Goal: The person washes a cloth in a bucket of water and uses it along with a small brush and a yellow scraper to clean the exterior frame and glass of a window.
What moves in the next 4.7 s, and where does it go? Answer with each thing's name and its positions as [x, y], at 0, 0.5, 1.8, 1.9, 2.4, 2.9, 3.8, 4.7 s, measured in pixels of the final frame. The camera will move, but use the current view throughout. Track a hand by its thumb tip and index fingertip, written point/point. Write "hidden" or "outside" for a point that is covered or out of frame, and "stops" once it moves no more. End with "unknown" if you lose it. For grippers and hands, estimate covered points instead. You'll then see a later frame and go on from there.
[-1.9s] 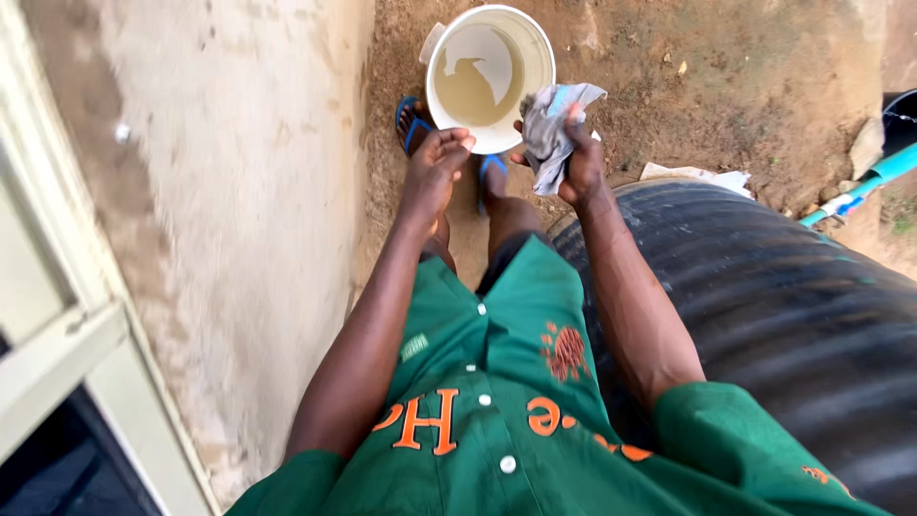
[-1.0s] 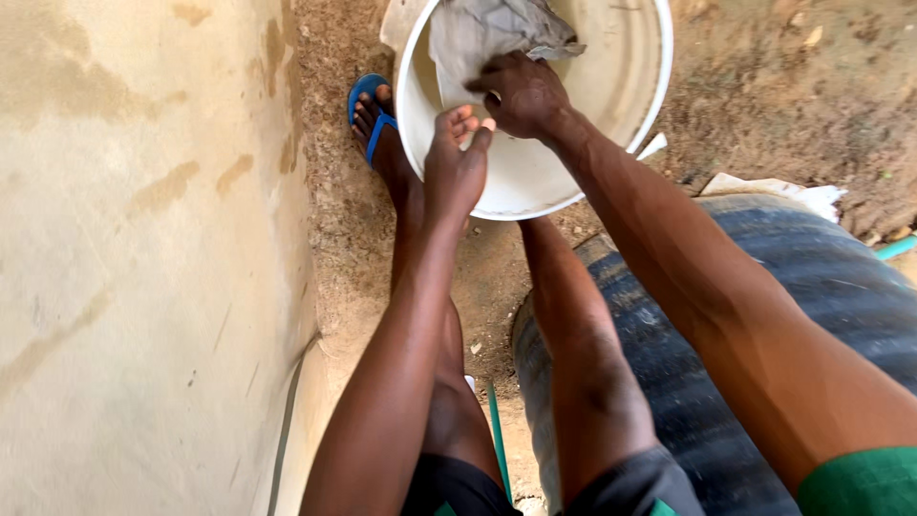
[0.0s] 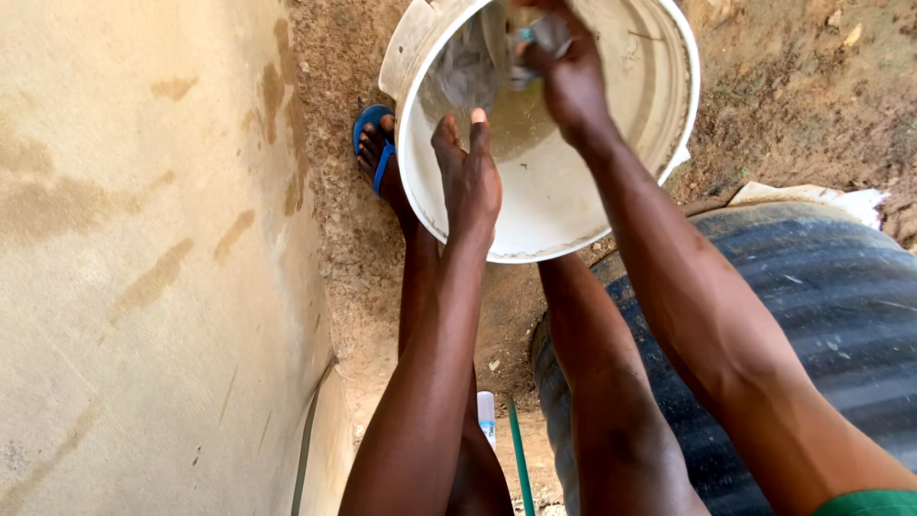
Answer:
grey cloth: [487, 60] [479, 84] [495, 143] [495, 125] [496, 135] [507, 137] [520, 148] [531, 223]
left hand: [478, 112]/[444, 119] [448, 102]/[446, 118] [482, 147]/[469, 98] [464, 155]/[475, 122] [475, 102]/[465, 118] [452, 101]/[440, 98] [462, 113]/[460, 103] [548, 227]/[545, 200]
right hand: [518, 52]/[517, 26] [457, 101]/[480, 109] [532, 131]/[495, 97] [537, 123]/[508, 91] [511, 111]/[499, 106] [498, 122]/[480, 126] [504, 133]/[489, 125] [555, 219]/[532, 205]

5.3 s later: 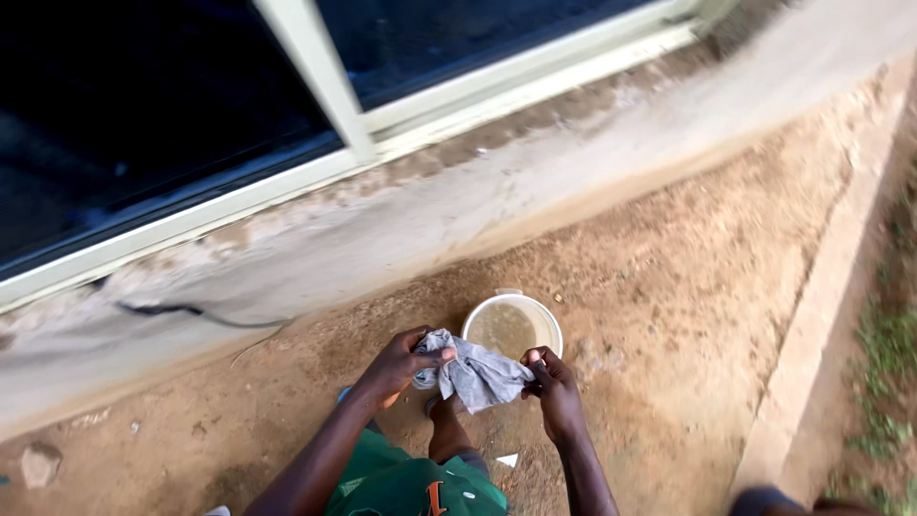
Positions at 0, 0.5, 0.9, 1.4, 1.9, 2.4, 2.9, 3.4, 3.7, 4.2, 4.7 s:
grey cloth: [477, 371] [326, 424] [333, 416] [397, 388] [479, 339] [467, 294] [485, 281] [480, 299] [478, 317] [469, 341] [458, 371]
left hand: [455, 356]/[454, 344] [258, 425]/[278, 394] [287, 425]/[281, 385] [323, 350]/[315, 331] [426, 374]/[429, 368] [436, 327]/[440, 325] [434, 321]/[438, 321] [433, 333]/[438, 332] [424, 352]/[426, 346] [364, 400]/[362, 376] [295, 448]/[295, 446]
right hand: [532, 355]/[523, 362] [412, 382]/[413, 353] [385, 349]/[376, 313] [458, 405]/[468, 389] [474, 352]/[480, 344] [478, 306]/[475, 282] [472, 285]/[476, 278] [484, 295]/[478, 301] [460, 328]/[473, 327] [376, 343]/[374, 353] [266, 441]/[256, 441]

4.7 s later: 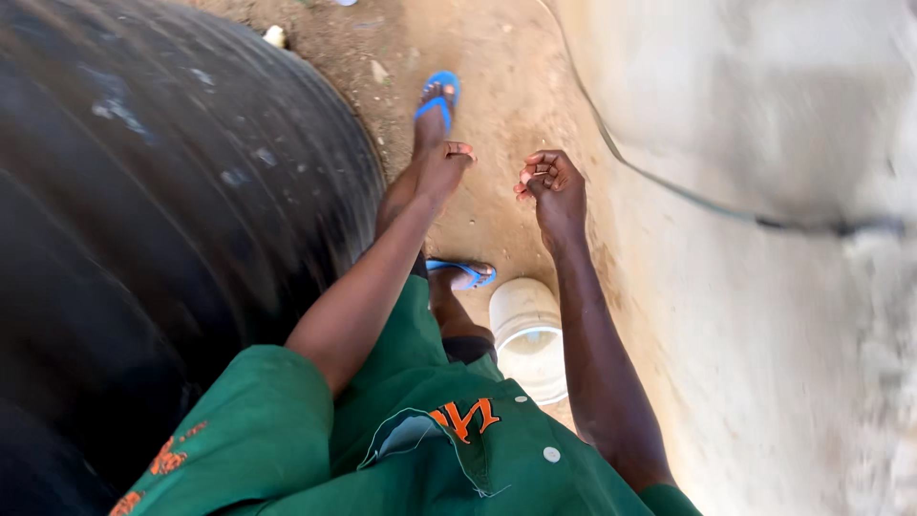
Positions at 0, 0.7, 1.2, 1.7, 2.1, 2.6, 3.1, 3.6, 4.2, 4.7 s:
grey cloth: [533, 341] [533, 341] [533, 341] [533, 341] [533, 341] [613, 296] [572, 301] [598, 302] [584, 361] hidden
small yellow scrub brush: hidden hidden hidden hidden hidden hidden hidden [565, 286] [556, 361] [778, 317]
left hand: [475, 156]/[471, 150] outside [553, 164]/[559, 165] [573, 327]/[569, 319] [593, 310]/[593, 299] [604, 307]/[609, 276] [548, 294]/[548, 286] [558, 297]/[575, 273] [556, 298]/[535, 311] [691, 256]/[694, 277]
right hand: [527, 175]/[529, 164] [507, 42]/[495, 47] [573, 208]/[570, 195] [567, 345]/[570, 337] [571, 323]/[569, 318] [588, 274]/[591, 273] [581, 282]/[581, 292] [568, 290]/[576, 289] [553, 363]/[567, 355] [750, 321]/[798, 306]

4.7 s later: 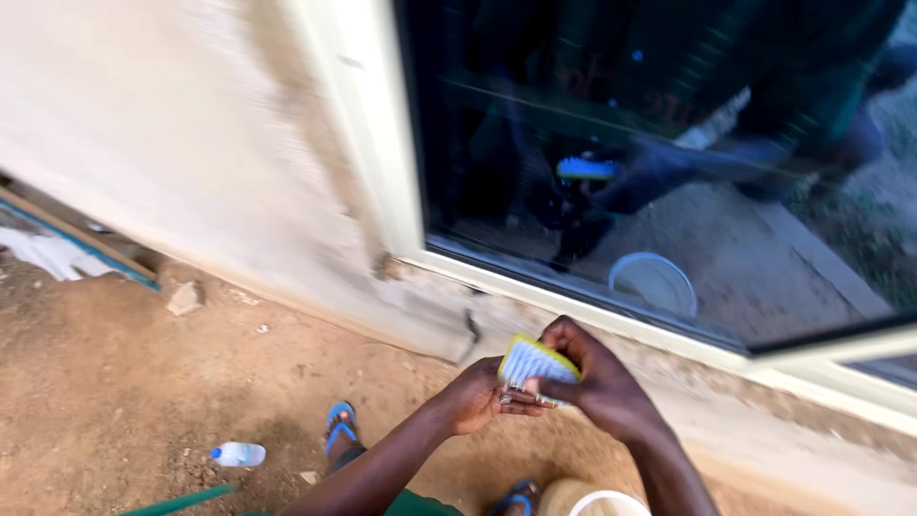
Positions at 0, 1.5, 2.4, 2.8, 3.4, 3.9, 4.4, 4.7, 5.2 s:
small yellow scrub brush: [537, 368] outside outside outside outside outside outside outside outside
left hand: [519, 367]/[540, 369] [253, 76]/outside [317, 198]/[317, 95] [316, 208]/[311, 101] [328, 197]/[310, 90] [336, 207]/[322, 109] [339, 209]/[325, 108] [327, 215]/[299, 93] [298, 136]/outside
right hand: [526, 385]/[541, 353] outside outside outside outside outside outside unknown

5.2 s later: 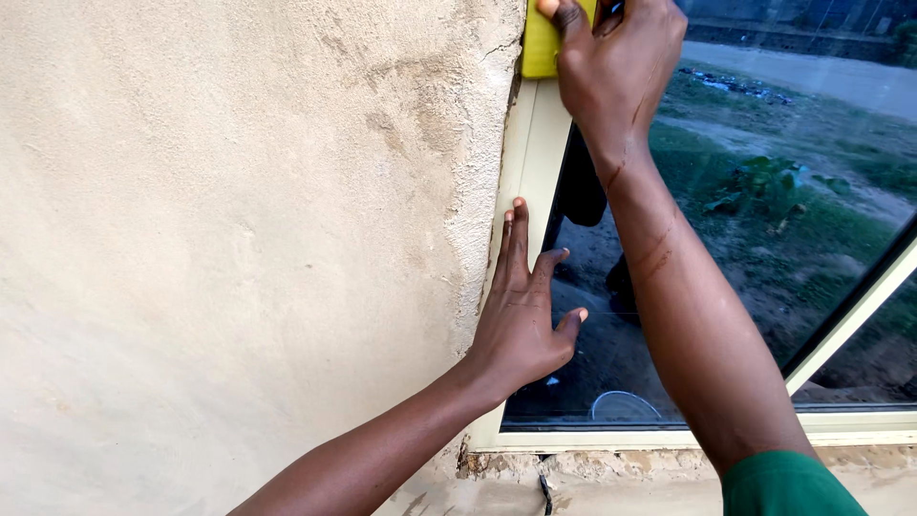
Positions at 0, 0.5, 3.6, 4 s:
small yellow scrub brush: [553, 26] [561, 8] outside outside
left hand: [579, 312]/[559, 248] [585, 290]/[562, 219] [575, 256]/[551, 180] [575, 253]/[551, 177]
right hand: [550, 4]/[596, 17] outside outside outside

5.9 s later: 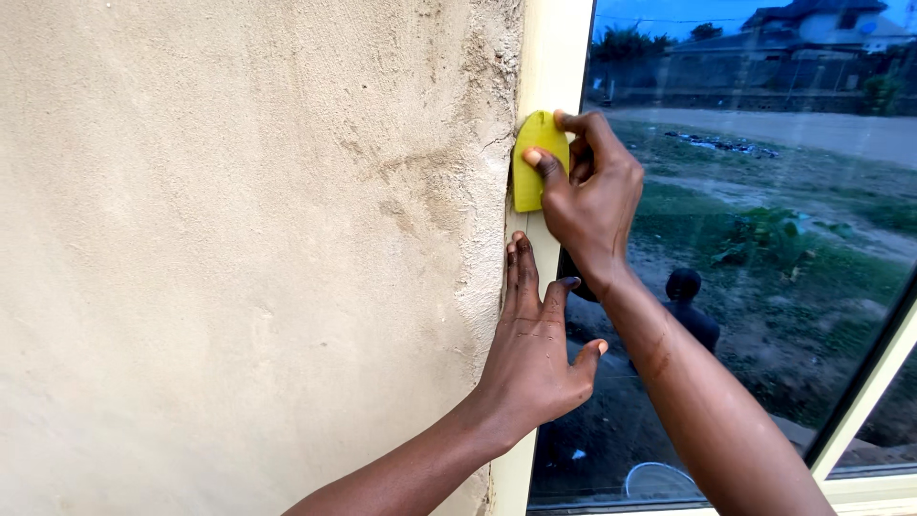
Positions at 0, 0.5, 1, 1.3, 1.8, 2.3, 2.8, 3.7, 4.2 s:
small yellow scrub brush: [540, 161] [553, 72] [537, 173] [536, 301] [531, 336] [531, 342] [531, 352] [534, 281] [535, 277]
left hand: [595, 342]/[564, 276] [596, 360]/[570, 293] [585, 434]/[560, 369] [576, 479]/[557, 413] [568, 497]/[550, 435] [563, 497]/[546, 437] [565, 499]/[545, 440] stops
right hand: [531, 141]/[557, 116] [555, 55]/[582, 45] [546, 196]/[571, 189] [527, 285]/[553, 268] [521, 326]/[548, 307] [523, 329]/[549, 317] [525, 336]/[547, 317] [548, 273]/[565, 269] [546, 258]/[574, 266]

